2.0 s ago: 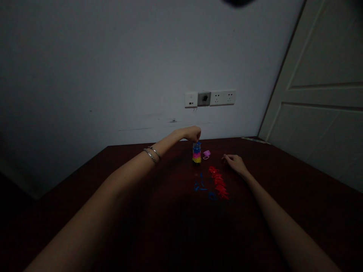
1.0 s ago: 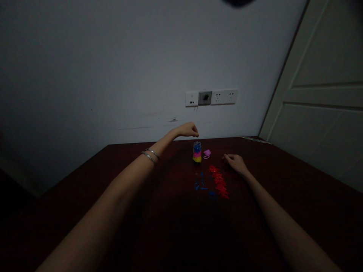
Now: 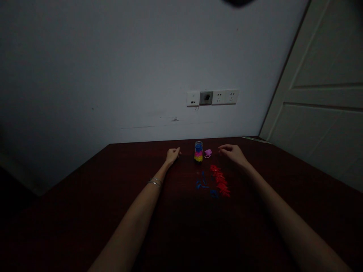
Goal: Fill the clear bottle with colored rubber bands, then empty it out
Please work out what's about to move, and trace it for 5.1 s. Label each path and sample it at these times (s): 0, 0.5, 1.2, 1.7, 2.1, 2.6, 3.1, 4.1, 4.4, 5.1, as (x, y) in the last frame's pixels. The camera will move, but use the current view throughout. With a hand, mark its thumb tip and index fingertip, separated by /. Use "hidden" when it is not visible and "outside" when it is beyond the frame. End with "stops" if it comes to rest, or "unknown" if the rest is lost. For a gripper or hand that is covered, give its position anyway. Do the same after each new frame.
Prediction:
bunch of blue rubber bands: (201, 184) (201, 184) (201, 184) (201, 182) (201, 180) (198, 184) (197, 185) (201, 144) (200, 141) (199, 144)
right hand: (221, 151)/(218, 149) (215, 172)/(208, 172) (214, 176)/(208, 175) (204, 176)/(200, 173) (200, 188)/(197, 174) (201, 186)/(197, 183) (203, 183)/(198, 186) (204, 146)/(202, 146) (204, 141)/(202, 141) (202, 141)/(198, 141)

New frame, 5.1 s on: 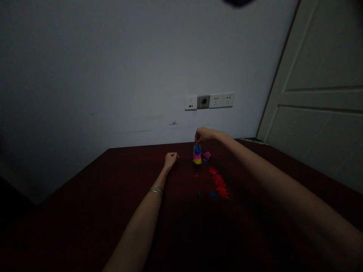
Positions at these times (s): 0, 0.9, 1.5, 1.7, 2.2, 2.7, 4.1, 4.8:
left hand: (177, 153)/(179, 158) (177, 153)/(179, 158) (177, 153)/(179, 158) (177, 153)/(179, 158) (176, 153)/(179, 158) (176, 153)/(179, 158) (196, 197)/(205, 192) (196, 197)/(197, 196)
right hand: (200, 144)/(197, 144) (205, 143)/(204, 144) (208, 162)/(211, 163) (208, 162)/(209, 164) (208, 161)/(210, 163) (207, 165)/(205, 164) (218, 199)/(212, 197) (217, 199)/(210, 199)

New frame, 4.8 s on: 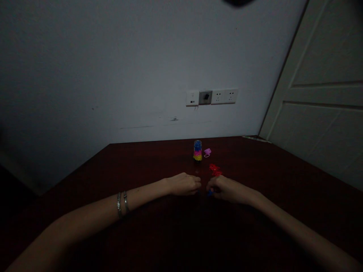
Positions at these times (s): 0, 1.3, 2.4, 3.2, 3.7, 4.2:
small bunch of blue rubber bands: (200, 188) (197, 142) hidden hidden hidden hidden
bunch of blue rubber bands: (211, 193) (209, 192) (200, 146) (198, 141) (198, 145) hidden
left hand: (196, 192)/(196, 191) (197, 141)/(199, 142) (201, 150)/(200, 143) (201, 151)/(201, 149) stops
right hand: (217, 195)/(209, 195) (216, 192)/(211, 197) (206, 148)/(201, 148) (193, 137)/(200, 143) (190, 136)/(196, 143) unknown

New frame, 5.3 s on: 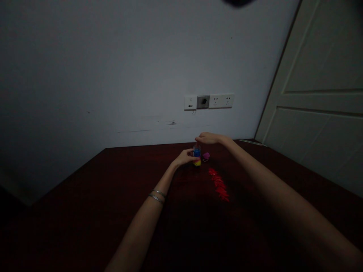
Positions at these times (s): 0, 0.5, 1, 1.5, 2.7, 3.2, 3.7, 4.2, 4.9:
bunch of red rubber bands: (212, 172) (212, 172) (213, 172) (211, 172) (211, 163) (201, 142) (196, 145) (197, 149) (197, 150)
left hand: (200, 160)/(199, 154) (180, 155)/(180, 151) (176, 156)/(177, 155) (175, 157)/(176, 155) (177, 144)/(178, 142) (202, 159)/(198, 146) (202, 156)/(200, 153) (201, 157)/(199, 154) (192, 165)/(191, 161)
right hand: (196, 140)/(198, 146) (212, 164)/(208, 163) (212, 174)/(210, 168) (214, 173)/(210, 173) (210, 164)/(209, 163) (202, 143)/(199, 143) (199, 146)/(196, 145) (193, 143)/(197, 149) (208, 138)/(208, 148)

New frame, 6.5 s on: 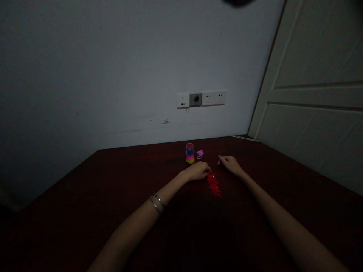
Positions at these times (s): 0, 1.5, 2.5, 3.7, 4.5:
bunch of red rubber bands: (209, 175) (189, 144) (190, 146) stops
left hand: (208, 174)/(212, 174) (188, 143)/(191, 143) (191, 144)/(191, 146) (183, 152)/(183, 154) (176, 164)/(178, 164)
right hand: (219, 156)/(219, 165) (219, 157)/(219, 166) (219, 157)/(219, 166) (219, 157)/(219, 166) (215, 163)/(216, 168)

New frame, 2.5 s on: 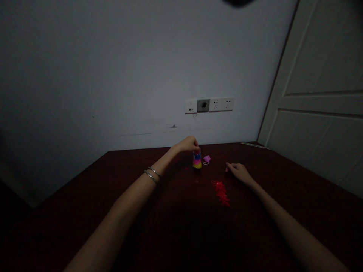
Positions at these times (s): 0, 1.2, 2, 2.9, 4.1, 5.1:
red rubber band: hidden hidden hidden (190, 184) (196, 146) (197, 149)
left hand: (198, 149)/(198, 151) (190, 157)/(190, 159) (182, 168)/(185, 169) (187, 186)/(190, 187) (193, 146)/(194, 146) (196, 149)/(198, 150)
right hand: (226, 164)/(227, 173) (227, 164)/(227, 173) (222, 169)/(224, 175) (218, 185)/(217, 185) (217, 184)/(216, 185) (218, 182)/(217, 184)

